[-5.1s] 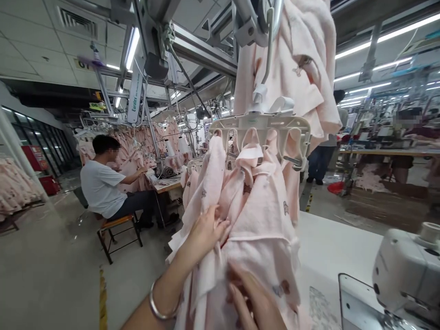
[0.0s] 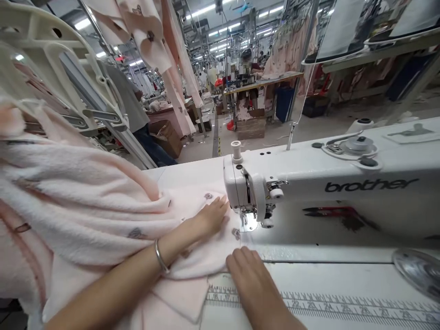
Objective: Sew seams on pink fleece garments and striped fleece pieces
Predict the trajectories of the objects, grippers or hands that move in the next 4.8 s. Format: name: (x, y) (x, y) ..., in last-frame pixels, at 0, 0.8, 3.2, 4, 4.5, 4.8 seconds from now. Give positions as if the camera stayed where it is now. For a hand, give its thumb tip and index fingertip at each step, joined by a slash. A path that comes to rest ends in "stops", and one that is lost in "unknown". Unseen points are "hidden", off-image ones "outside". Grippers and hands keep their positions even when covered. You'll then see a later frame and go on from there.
pink fleece garment: (117, 215) (121, 227) (107, 230) (107, 230) (134, 227) (138, 224)
small white label: hidden hidden (235, 256) (236, 254) (236, 229) (243, 232)
left hand: (227, 219)/(230, 215) (230, 231)/(236, 215) (231, 266)/(232, 280) (237, 247)/(229, 251) (232, 226)/(229, 231) (239, 228)/(236, 233)
right hand: (238, 268)/(231, 279) (253, 309)/(242, 282) unknown

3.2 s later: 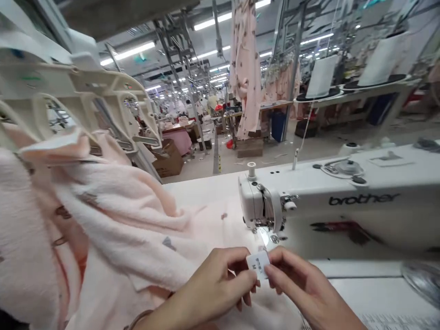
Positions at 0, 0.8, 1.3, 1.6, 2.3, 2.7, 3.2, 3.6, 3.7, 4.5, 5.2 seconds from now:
pink fleece garment: (137, 238) (137, 238) (163, 237) (164, 235) (167, 235) (166, 236) (166, 235) (166, 235) (166, 235) (163, 232) (165, 230)
small white label: (258, 265) (258, 264) (253, 241) (258, 247) (259, 249) (259, 248) (259, 249) (259, 248) (259, 248) (260, 245) (261, 243)
left hand: (257, 275)/(259, 288) (260, 256)/(251, 262) (249, 238)/(246, 244) (254, 242)/(252, 248) (254, 245)/(253, 249) (253, 245)/(254, 249) (253, 245)/(253, 249) (252, 245)/(253, 249) (252, 245)/(252, 249) (259, 287)/(263, 254) (256, 283)/(265, 255)

